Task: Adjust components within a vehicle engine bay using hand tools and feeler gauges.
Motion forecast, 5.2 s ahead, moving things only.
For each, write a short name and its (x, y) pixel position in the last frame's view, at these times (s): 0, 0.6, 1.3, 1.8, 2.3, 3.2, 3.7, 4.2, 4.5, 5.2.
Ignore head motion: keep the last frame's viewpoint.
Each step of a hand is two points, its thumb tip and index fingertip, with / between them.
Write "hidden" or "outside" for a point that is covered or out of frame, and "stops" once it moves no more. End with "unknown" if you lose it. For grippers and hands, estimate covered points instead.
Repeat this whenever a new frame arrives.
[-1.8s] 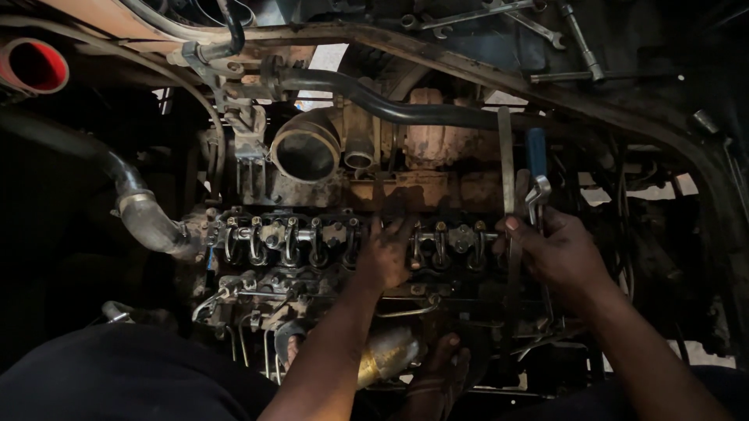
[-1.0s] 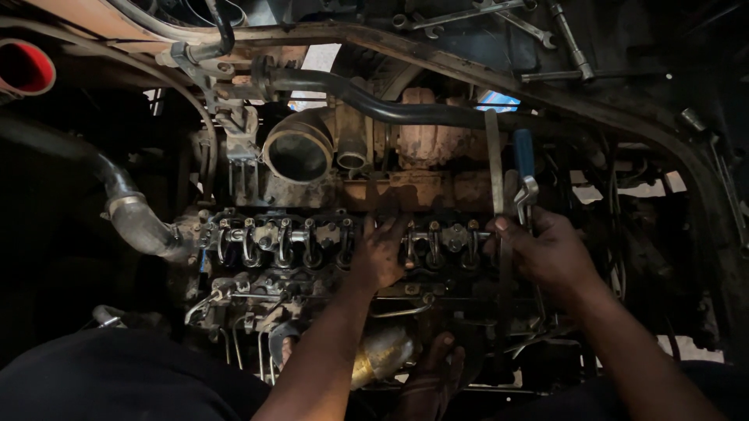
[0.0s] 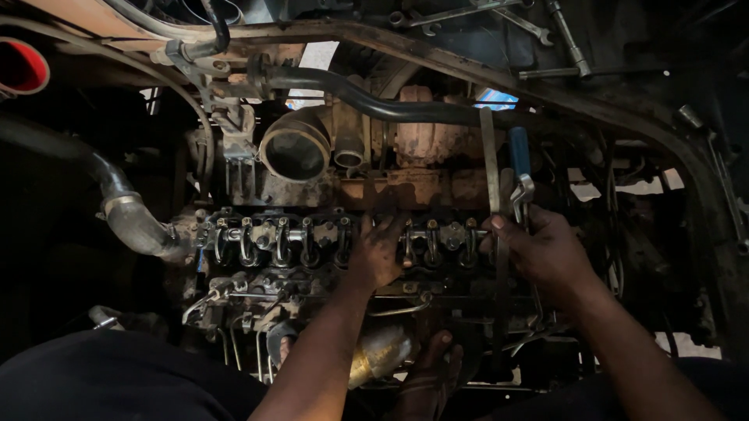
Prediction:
tool bunch of feeler gauges, blue screwdriver and ring spanner: (511, 210) (510, 211) (513, 211) (521, 207) (505, 215) (501, 218) (498, 219) stops
left hand: (409, 267)/(404, 215) (408, 269)/(405, 216) (407, 269)/(404, 215) (407, 269)/(404, 216) (408, 267)/(405, 216) (412, 270)/(403, 215) (412, 268)/(400, 219) (416, 267)/(398, 226) (416, 264)/(396, 245) (414, 267)/(400, 216)
right hand: (497, 220)/(490, 227) (495, 222)/(489, 229) (497, 219)/(490, 225) (502, 216)/(496, 224) (492, 224)/(486, 231) (484, 225)/(478, 230) stops

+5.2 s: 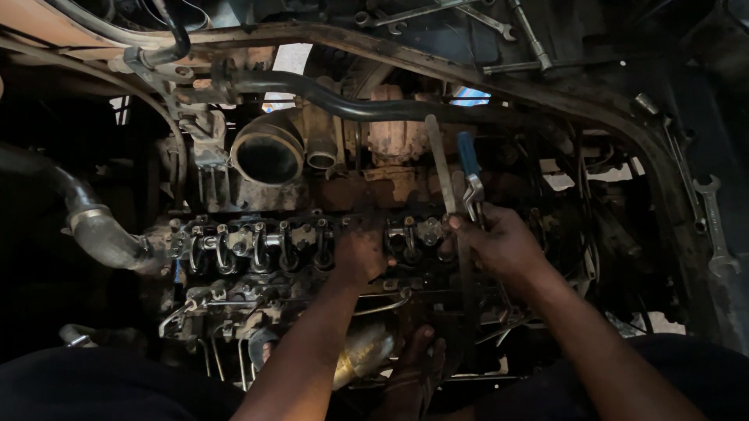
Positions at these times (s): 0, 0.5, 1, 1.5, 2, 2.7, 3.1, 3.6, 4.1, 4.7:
tool bunch of feeler gauges, blue screwdriver and ring spanner: (466, 212) (466, 212) (465, 213) (454, 219) (458, 225) (456, 218) stops
left hand: (395, 265)/(378, 215) (397, 265)/(382, 207) (397, 263)/(382, 208) (391, 264)/(376, 232) (398, 266)/(393, 213) (395, 258)/(391, 217) (391, 265)/(379, 212) stops
right hand: (452, 221)/(448, 229) (452, 221)/(447, 229) (450, 222)/(447, 228) (443, 231)/(437, 233) (442, 233)/(438, 236) (446, 225)/(444, 229) stops

